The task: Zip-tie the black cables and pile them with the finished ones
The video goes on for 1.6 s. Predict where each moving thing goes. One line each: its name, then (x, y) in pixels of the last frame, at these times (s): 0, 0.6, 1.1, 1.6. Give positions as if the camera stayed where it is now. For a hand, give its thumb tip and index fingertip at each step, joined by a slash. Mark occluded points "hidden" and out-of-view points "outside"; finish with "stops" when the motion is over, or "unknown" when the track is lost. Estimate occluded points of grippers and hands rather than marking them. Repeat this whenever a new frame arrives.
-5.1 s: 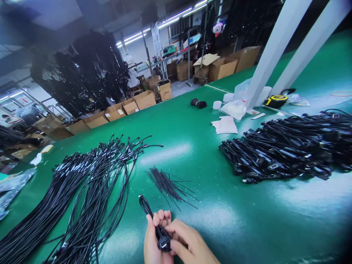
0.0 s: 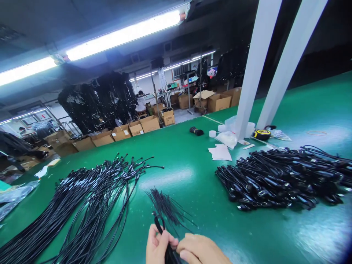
black cable with connectors: (166, 244) (235, 182) hidden hidden
black cable with connectors: hidden hidden (104, 250) (81, 237)
right hand: (183, 250)/(179, 259) (242, 186)/(240, 177) (166, 213)/(161, 208) (85, 214)/(86, 218)

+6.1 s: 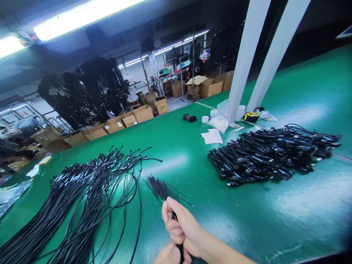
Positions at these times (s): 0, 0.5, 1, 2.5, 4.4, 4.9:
black cable with connectors: (179, 242) (183, 245) (151, 227) hidden hidden (169, 218)
right hand: (167, 196)/(168, 217) (166, 204)/(167, 217) (163, 226)/(156, 214) (190, 199)/(190, 203) unknown

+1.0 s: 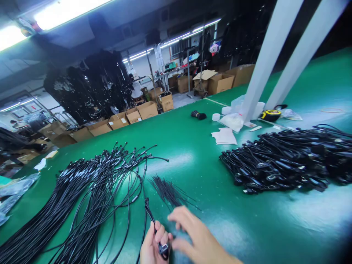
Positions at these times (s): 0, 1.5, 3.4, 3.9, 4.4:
black cable with connectors: (158, 235) hidden hidden (179, 227) hidden
thin black zip tie: hidden (194, 200) hidden hidden (181, 221)
right hand: (172, 237)/(165, 221) (201, 204)/(201, 210) unknown

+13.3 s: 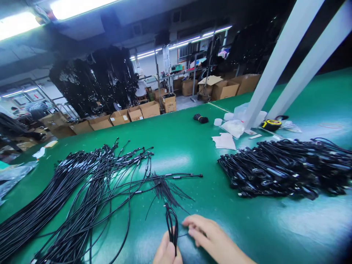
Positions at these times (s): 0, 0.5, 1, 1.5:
black cable with connectors: hidden (183, 234) (191, 239) (163, 212)
right hand: (192, 228)/(187, 231) (184, 263)/outside (178, 258)/(186, 261) (166, 210)/(167, 225)

